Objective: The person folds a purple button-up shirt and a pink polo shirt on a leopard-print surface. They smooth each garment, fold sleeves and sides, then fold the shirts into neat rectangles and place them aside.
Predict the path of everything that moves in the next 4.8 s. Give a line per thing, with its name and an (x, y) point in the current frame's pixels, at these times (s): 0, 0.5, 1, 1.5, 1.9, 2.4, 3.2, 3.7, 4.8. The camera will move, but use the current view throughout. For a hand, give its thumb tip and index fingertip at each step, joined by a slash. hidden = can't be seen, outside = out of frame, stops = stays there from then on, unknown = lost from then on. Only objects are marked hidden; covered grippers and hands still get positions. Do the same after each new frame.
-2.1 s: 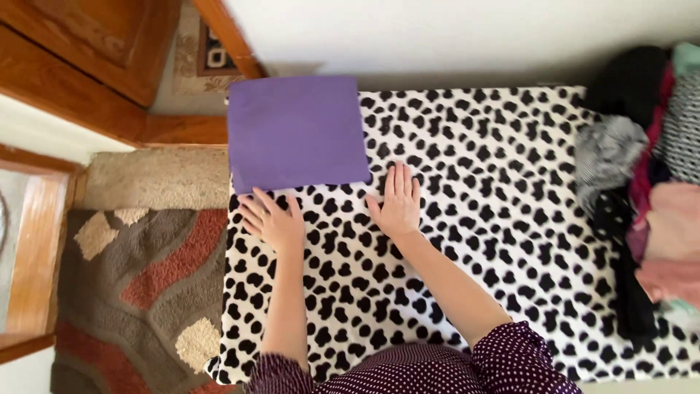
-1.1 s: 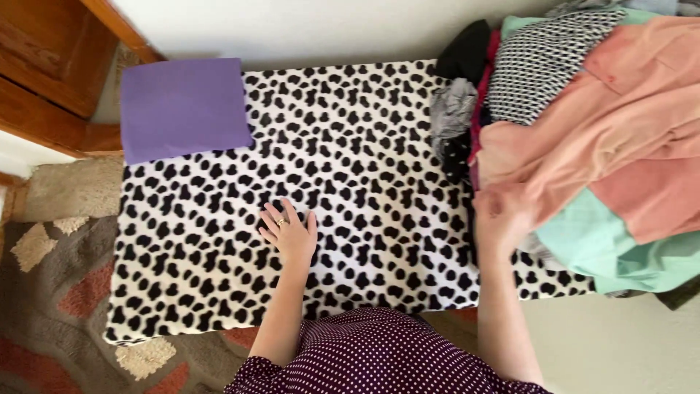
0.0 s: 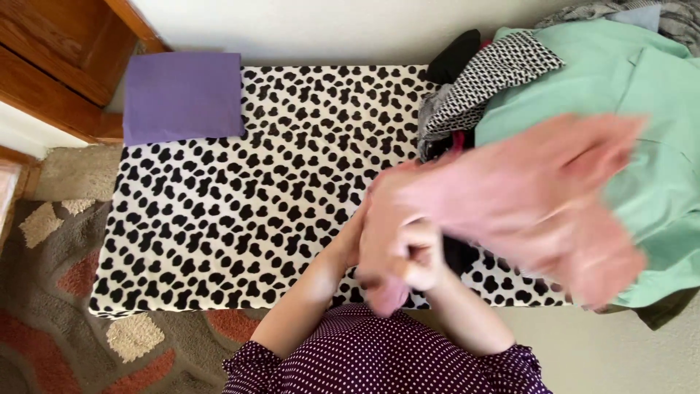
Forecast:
pink polo shirt: (503, 202) (273, 215) (302, 186) (320, 185) (316, 182) (355, 196) (320, 148) (326, 166) (321, 189)
left hand: (375, 186)/(405, 200) (238, 199)/(232, 185) (249, 204)/(242, 188) (284, 199)/(271, 200) (248, 168)/(243, 170) (213, 182)/(229, 176) (254, 194)/(226, 181) (259, 247)/(246, 251) (200, 276)/(205, 269)
right hand: (380, 258)/(399, 263) (330, 228)/(336, 230) (410, 167)/(407, 155) (371, 201)/(370, 197) (424, 178)/(417, 174) (491, 130)/(482, 129) (395, 202)/(402, 202) (440, 181)/(437, 183) (445, 267)/(441, 264)

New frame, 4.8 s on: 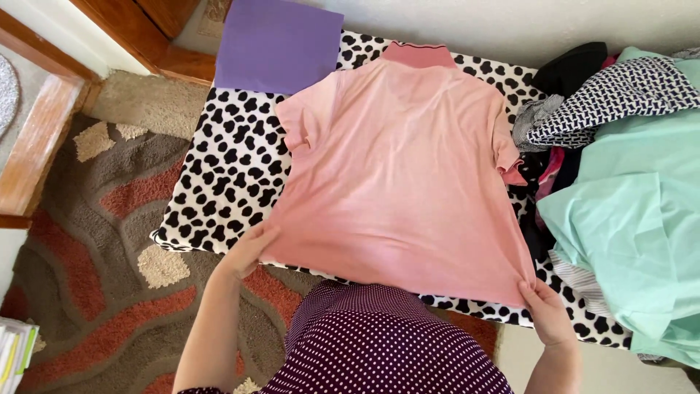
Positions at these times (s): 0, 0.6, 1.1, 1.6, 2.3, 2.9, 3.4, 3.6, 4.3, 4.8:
pink polo shirt: (402, 175) (463, 62) (444, 92) (404, 173) (397, 172) (406, 167) stops
left hand: (289, 235)/(285, 228) outside/(260, 2) (233, 60)/(242, 81) (281, 209)/(278, 220) (269, 233)/(260, 234) (373, 177)/(363, 150) (373, 115)/(364, 90) (372, 92)/(363, 70) (372, 68)/(355, 45) (402, 80)/(394, 55)
right hand: (517, 284)/(509, 279) (688, 74)/(679, 69) (698, 150)/(682, 137) (518, 260)/(514, 269) (507, 272)/(518, 274) (436, 179)/(463, 158) (473, 116)/(493, 101) (496, 94)/(509, 83) (505, 75)/(519, 72) (449, 77)/(465, 58)

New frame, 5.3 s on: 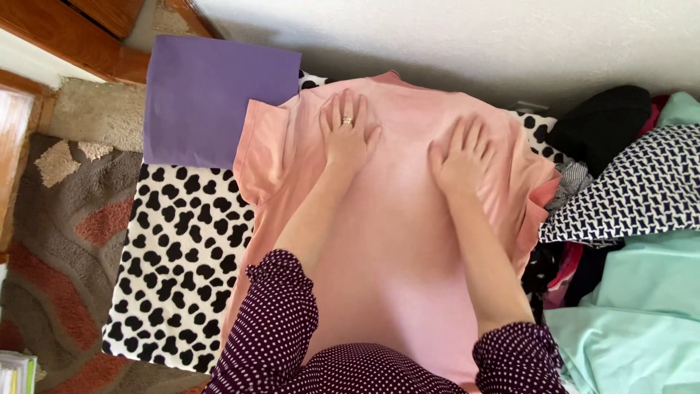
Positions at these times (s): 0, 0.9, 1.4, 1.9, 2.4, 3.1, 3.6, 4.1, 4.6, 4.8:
pink polo shirt: (394, 224) (394, 224) (394, 224) (394, 224) (394, 224) (400, 229) (406, 229) (422, 221) (425, 221) (428, 216)
left hand: (377, 132)/(361, 100) (372, 130)/(357, 95) (358, 165)/(341, 136) (301, 260)/(283, 235) (252, 297)/(228, 284) (245, 352)/(237, 345) outside/(242, 380) outside/(340, 376) (343, 368)/(346, 352) (361, 360)/(353, 342)
right hand: (432, 147)/(462, 120) (438, 134)/(464, 105) (437, 176)/(482, 160) (451, 287)/(499, 279) (465, 328)/(505, 324) (250, 214)/(254, 196) (254, 169)/(254, 178) (387, 172)/(390, 165) (405, 170)/(415, 153) (393, 155)/(406, 143)

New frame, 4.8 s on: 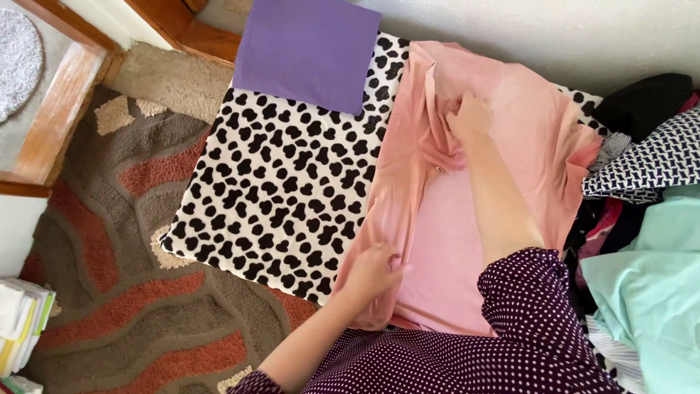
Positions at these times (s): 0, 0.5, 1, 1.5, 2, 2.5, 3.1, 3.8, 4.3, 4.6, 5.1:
pink polo shirt: (465, 186) (470, 189) (474, 188) (475, 190) (469, 185) (457, 181) (463, 179) (465, 191) (467, 206) (459, 206) (468, 226)
left hand: (403, 278)/(396, 264) (404, 270)/(399, 261) (445, 182)/(453, 169) (449, 178)/(448, 175) (381, 206)/(373, 193) (359, 218)/(355, 224) (359, 241)/(353, 240) (354, 300)/(351, 288) (328, 317)/(321, 310) (412, 329)/(415, 307) (421, 332)/(430, 316)
right hand: (448, 112)/(462, 103) (494, 119)/(505, 110) (475, 106)/(490, 115) (490, 113)/(499, 109) (434, 64)/(434, 58) (423, 33)/(421, 40) (387, 128)/(405, 98) (353, 282)/(358, 240) (400, 323)/(395, 310) (526, 336)/(547, 331) (574, 379)/(559, 361)

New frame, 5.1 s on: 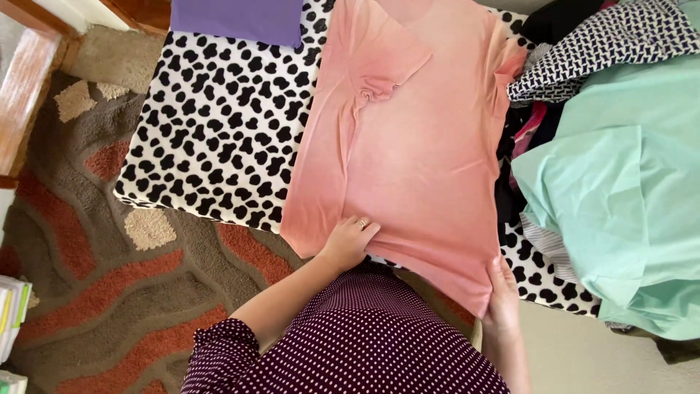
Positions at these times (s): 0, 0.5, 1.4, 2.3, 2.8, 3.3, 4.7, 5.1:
pink polo shirt: (407, 148) (403, 135) (391, 117) (367, 117) (374, 116) (375, 122) (370, 117) (383, 93)
left hand: (366, 247)/(373, 231) (367, 264)/(369, 258) (361, 229)/(353, 227) (347, 240)/(343, 238) (334, 194)/(330, 194) (310, 203)/(300, 202) (304, 208)/(309, 203) (327, 113)/(337, 124)
right hand: (493, 256)/(483, 247) (452, 239)/(453, 210) (456, 83)/(462, 101) (356, 57)/(371, 58) (409, 143)/(426, 134) (389, 220)/(402, 229) (398, 220)/(398, 213) (431, 126)/(425, 136)

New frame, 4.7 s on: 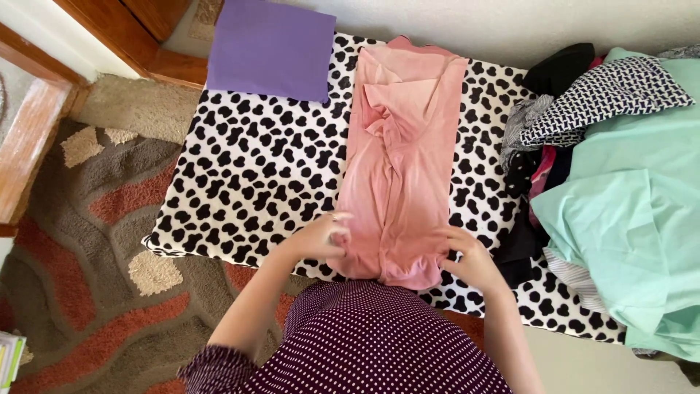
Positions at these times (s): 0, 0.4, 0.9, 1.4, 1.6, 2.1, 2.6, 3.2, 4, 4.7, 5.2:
pink polo shirt: (401, 164) (404, 139) (404, 149) (402, 156) (401, 154) (403, 154) (404, 154) (403, 154) (405, 167) stops
left hand: (344, 252)/(348, 246) (359, 162)/(365, 169) (355, 220)/(350, 211) (366, 190)/(370, 159) (367, 159)/(367, 155) (372, 156)/(375, 146) (364, 148)/(352, 147) (336, 230)/(330, 217) (326, 239)/(339, 226) (349, 175)/(345, 186) (357, 127)/(357, 130)
right hand: (437, 260)/(437, 253) (453, 169)/(446, 177) (440, 229)/(440, 228) (434, 193)/(446, 193) (442, 178)/(447, 179) (452, 171)/(453, 167) (451, 174)/(460, 173) (446, 248)/(460, 232) (474, 258)/(468, 248) (490, 197)/(486, 199) (467, 137)/(464, 139)

